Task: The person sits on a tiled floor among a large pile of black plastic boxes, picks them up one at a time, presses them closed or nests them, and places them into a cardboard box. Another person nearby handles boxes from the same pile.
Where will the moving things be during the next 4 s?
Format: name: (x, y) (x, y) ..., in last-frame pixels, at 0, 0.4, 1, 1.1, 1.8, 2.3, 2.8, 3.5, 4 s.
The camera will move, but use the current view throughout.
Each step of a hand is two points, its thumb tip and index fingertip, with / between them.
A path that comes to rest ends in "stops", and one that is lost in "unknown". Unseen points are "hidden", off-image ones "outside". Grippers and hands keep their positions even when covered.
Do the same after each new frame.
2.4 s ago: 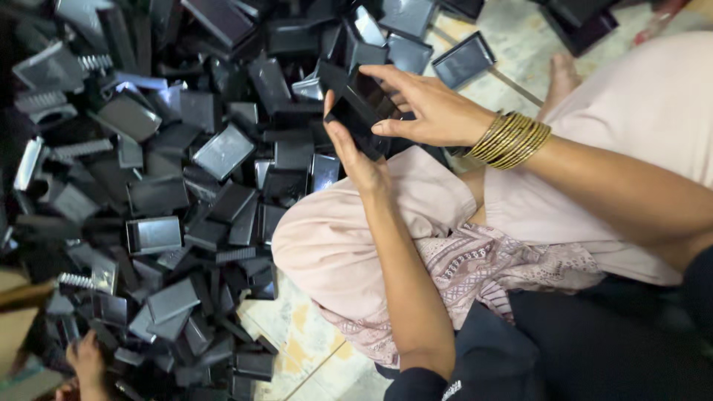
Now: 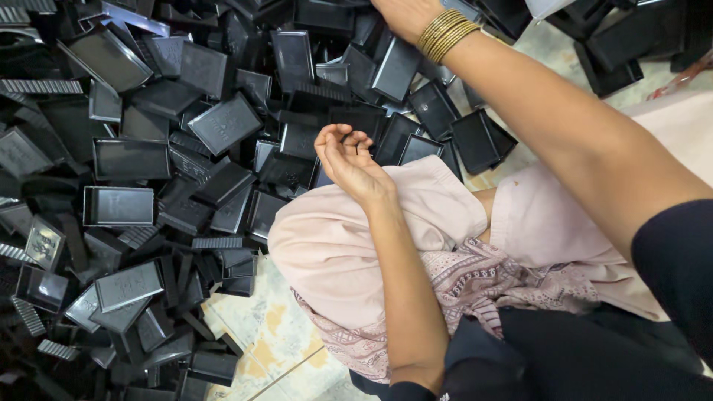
black plastic box tray: hidden (420, 39) (412, 93) (411, 93) (421, 159) (392, 140) (371, 140) (360, 141) (385, 166)
black plastic box lid: hidden hidden hidden hidden hidden hidden (381, 122) (367, 133) (386, 156)
left hand: (327, 137)/(333, 128) (318, 146)/(318, 139) (365, 108)/(363, 103) (372, 104)/(369, 99) (352, 111)/(357, 97) (346, 116)/(365, 86) (331, 126)/(342, 93) (310, 144)/(321, 117) (309, 148)/(350, 152)

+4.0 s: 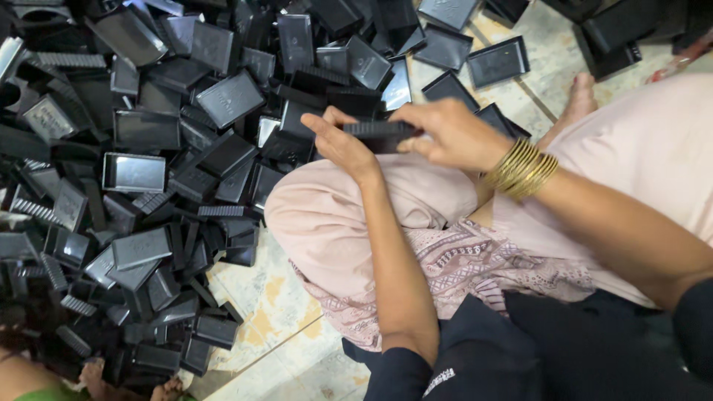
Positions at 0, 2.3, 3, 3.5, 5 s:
black plastic box lid: hidden hidden (385, 67) (383, 87) hidden
left hand: (305, 120)/(347, 128) (354, 90)/(350, 74) (347, 92)/(351, 65) (344, 96)/(350, 66) (326, 113)/(321, 99)

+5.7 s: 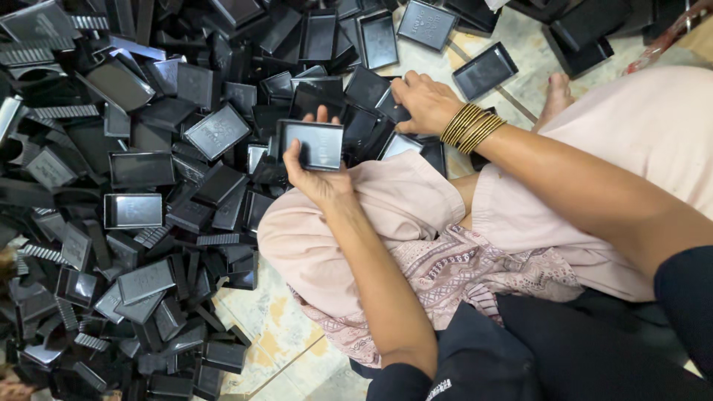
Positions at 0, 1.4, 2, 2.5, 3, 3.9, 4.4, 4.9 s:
black plastic box tray: (311, 146) (352, 142) (349, 142) (350, 146) (366, 149) hidden hidden hidden
black plastic box lid: (393, 105) (359, 127) (356, 128) (355, 137) (368, 140) hidden hidden hidden
black plastic box tray: hidden hidden hidden hidden hidden hidden (388, 126) (305, 160)
left hand: (287, 139)/(292, 121) (308, 124)/(314, 101) (301, 131)/(309, 102) (286, 142)/(316, 125) (313, 123)/(336, 129) (357, 127)/(354, 127) (347, 108)/(348, 96) (266, 176)/(266, 151)
right hand: (393, 133)/(396, 96) (366, 148)/(343, 95) (362, 156)/(341, 98) (368, 155)/(344, 104) (378, 154)/(369, 122) unknown

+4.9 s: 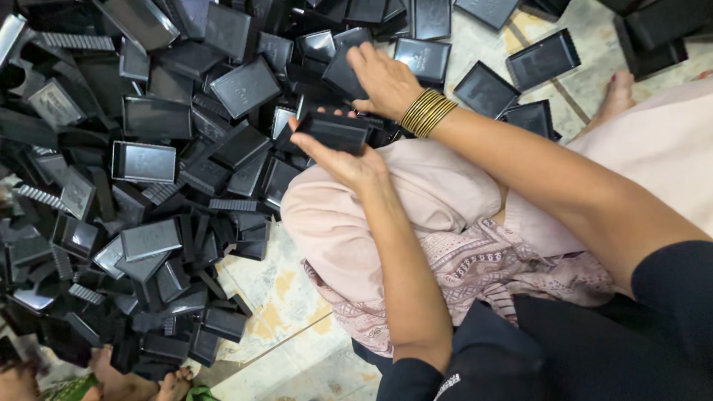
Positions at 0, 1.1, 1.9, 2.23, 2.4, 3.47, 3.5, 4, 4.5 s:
black plastic box tray: (333, 131) (367, 109) (373, 115) (376, 112) (378, 110) hidden hidden hidden hidden
black plastic box lid: (348, 69) (394, 77) (396, 100) (387, 102) (385, 101) hidden hidden hidden hidden
left hand: (292, 143)/(292, 117) (327, 103)/(338, 65) (337, 97)/(351, 59) (337, 102)/(351, 61) (337, 104)/(351, 60) (304, 131)/(323, 100) (308, 127)/(327, 98) (349, 99)/(359, 91) (370, 87)/(375, 77)
right hand: (352, 106)/(347, 54) (409, 109)/(410, 46) (399, 133)/(388, 73) (399, 135)/(386, 73) (396, 140)/(386, 76) unknown

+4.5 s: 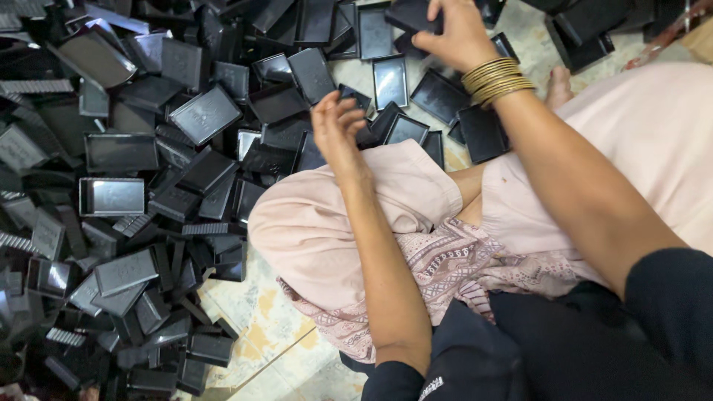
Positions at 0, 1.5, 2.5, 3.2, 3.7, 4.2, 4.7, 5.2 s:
black plastic box tray: hidden (394, 70) (340, 119) (339, 119) (329, 161) hidden hidden hidden
black plastic box lid: hidden (396, 58) (349, 105) (345, 110) (326, 153) hidden hidden hidden
left hand: (329, 102)/(333, 92) (329, 103)/(330, 94) (308, 113)/(317, 85) (298, 121)/(298, 88) (250, 159)/(298, 164) (260, 148)/(281, 114) (346, 99)/(355, 97) (290, 116)/(294, 106)

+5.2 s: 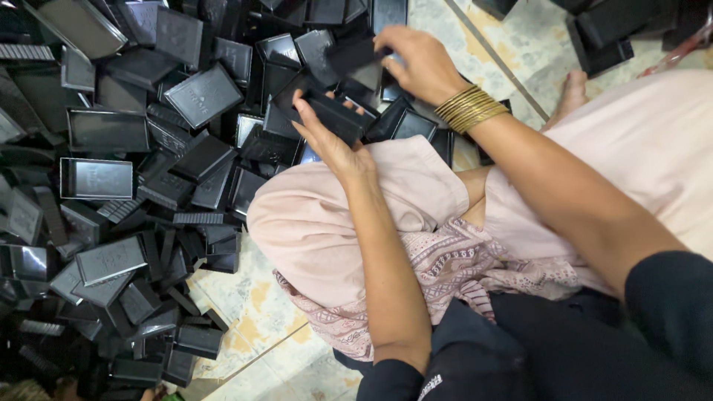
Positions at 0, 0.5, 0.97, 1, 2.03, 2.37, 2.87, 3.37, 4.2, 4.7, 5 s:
black plastic box tray: (335, 117) (332, 108) (350, 109) (350, 108) (348, 104) (354, 144) hidden hidden hidden hidden hidden
black plastic box lid: (356, 56) (370, 99) (359, 92) (359, 92) (354, 95) (354, 134) hidden hidden hidden hidden hidden
black plastic box tray: hidden hidden hidden hidden hidden hidden hidden (317, 36) (330, 127) (331, 125) (351, 113)
left hand: (295, 103)/(297, 92) (336, 88)/(316, 75) (314, 94)/(326, 63) (314, 95)/(325, 64) (309, 107)/(321, 68) (285, 123)/(325, 132) (263, 151)/(286, 113) (285, 124)/(299, 102) (284, 133)/(299, 105) (285, 127)/(304, 98) (308, 100)/(323, 83)
right hand: (378, 63)/(372, 40) (374, 127)/(368, 74) (364, 125)/(355, 62) (364, 124)/(355, 60) (365, 131)/(356, 62) (373, 160)/(362, 126) unknown

